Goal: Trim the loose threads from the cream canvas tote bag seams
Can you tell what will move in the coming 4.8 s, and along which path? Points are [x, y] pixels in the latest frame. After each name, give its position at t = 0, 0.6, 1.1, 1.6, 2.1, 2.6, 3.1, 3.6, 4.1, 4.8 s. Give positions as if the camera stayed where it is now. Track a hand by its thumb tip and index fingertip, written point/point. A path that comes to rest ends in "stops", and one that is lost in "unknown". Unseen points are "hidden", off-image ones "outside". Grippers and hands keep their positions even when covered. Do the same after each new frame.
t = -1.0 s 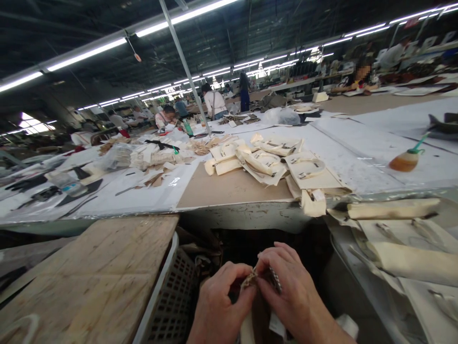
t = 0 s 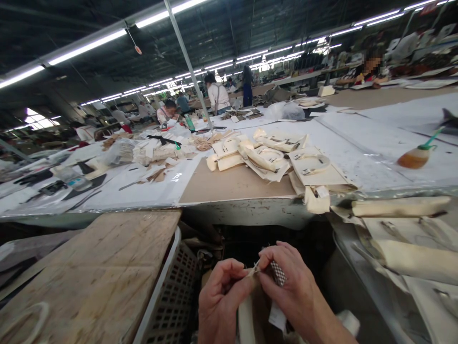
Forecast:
cream canvas tote bag: [258, 317] [254, 311] [254, 312] [259, 313] outside outside [291, 341] [280, 333] [281, 330] [284, 328]
left hand: [252, 277]/[244, 272] [251, 277]/[253, 279] [240, 271]/[249, 275] [246, 275]/[253, 274] [260, 292]/[273, 286] [265, 289]/[274, 296] [273, 279]/[280, 292] [268, 278]/[276, 293] [267, 282]/[276, 297] [268, 280]/[277, 290]
right hand: [267, 271]/[264, 273] [263, 269]/[257, 270] [264, 270]/[255, 268] outside/[272, 280] outside/[305, 321] [322, 340]/[303, 316] [325, 334]/[311, 300] [310, 319]/[305, 324] [308, 313]/[311, 327] [304, 306]/[297, 291]

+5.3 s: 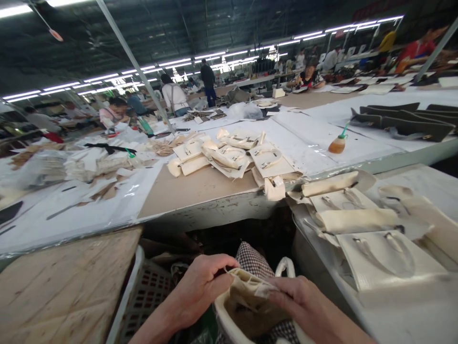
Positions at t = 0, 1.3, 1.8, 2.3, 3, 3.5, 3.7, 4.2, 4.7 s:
cream canvas tote bag: [250, 310] [244, 310] [233, 321] [233, 323] [233, 328] [252, 327] [253, 328] [242, 333] [251, 322]
left hand: [231, 277]/[242, 283] [234, 273]/[241, 286] [228, 288]/[235, 294] [220, 280]/[227, 289] [209, 296]/[214, 303] [215, 285]/[218, 293] [213, 284]/[215, 294] [209, 284]/[207, 298] [220, 274]/[217, 287]
right hand: [268, 294]/[261, 304] [248, 279]/[243, 293] [232, 283]/[240, 298] [229, 279]/[220, 283] [232, 293]/[229, 304] unknown

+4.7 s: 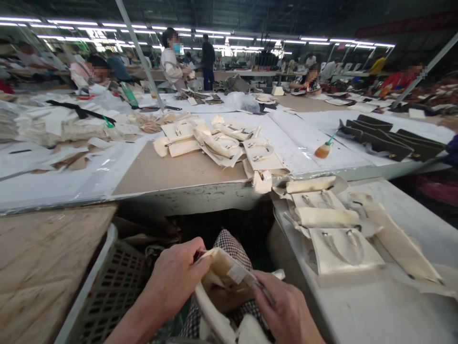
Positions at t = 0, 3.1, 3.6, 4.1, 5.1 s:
cream canvas tote bag: [229, 298] [214, 292] [229, 297] [219, 301] [229, 300]
right hand: [254, 285]/[247, 283] [223, 311]/[233, 319] [245, 290]/[243, 281] [239, 270]/[231, 280] [240, 269]/[229, 269]

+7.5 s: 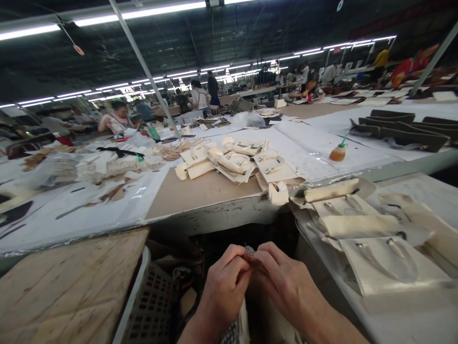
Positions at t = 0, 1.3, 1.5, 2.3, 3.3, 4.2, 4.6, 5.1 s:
cream canvas tote bag: [259, 315] [256, 310] [256, 312] [258, 304] [261, 308] [257, 309] [256, 311] [253, 313]
left hand: [247, 267]/[253, 280] [243, 276]/[252, 277] [243, 274]/[252, 278] [243, 268]/[252, 273] [241, 268]/[239, 278] [239, 266]/[237, 269] [238, 313]/[233, 275] [227, 294]/[236, 278]
right hand: [265, 273]/[252, 268] [257, 268]/[253, 282] [257, 269]/[252, 281] [258, 265]/[253, 274] [257, 266]/[262, 269] [249, 266]/[245, 278] [248, 266]/[243, 277] [245, 270]/[251, 284]

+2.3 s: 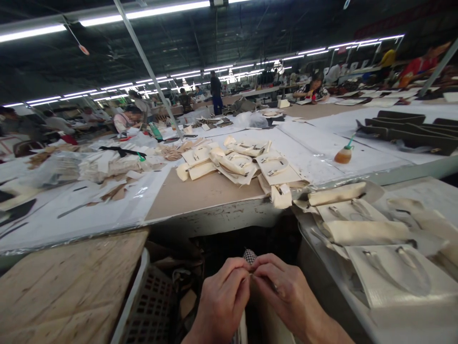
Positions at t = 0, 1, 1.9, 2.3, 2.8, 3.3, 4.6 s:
cream canvas tote bag: [260, 319] [263, 324] [259, 324] [258, 325] [255, 328] [259, 330] outside
left hand: [245, 278]/[254, 284] [242, 277]/[239, 289] [240, 275]/[238, 279] [239, 327]/[233, 284] [227, 305]/[236, 287] [223, 292]/[228, 306] outside
right hand: [260, 275]/[255, 285] [259, 276]/[265, 280] [250, 275]/[246, 288] [249, 274]/[244, 286] [247, 279]/[253, 295] [245, 278]/[253, 292] [247, 282]/[242, 291]

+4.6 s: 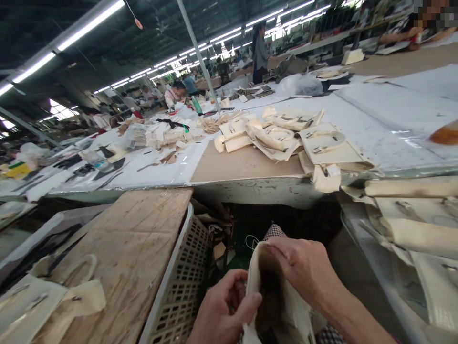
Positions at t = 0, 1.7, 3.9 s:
cream canvas tote bag: [276, 301] [273, 297] [289, 297]
left hand: [252, 296]/[254, 286] [261, 265]/[258, 257] [278, 256]/[276, 256]
right hand: [274, 247]/[268, 252] [271, 256]/[268, 264] [319, 317]/[306, 294]

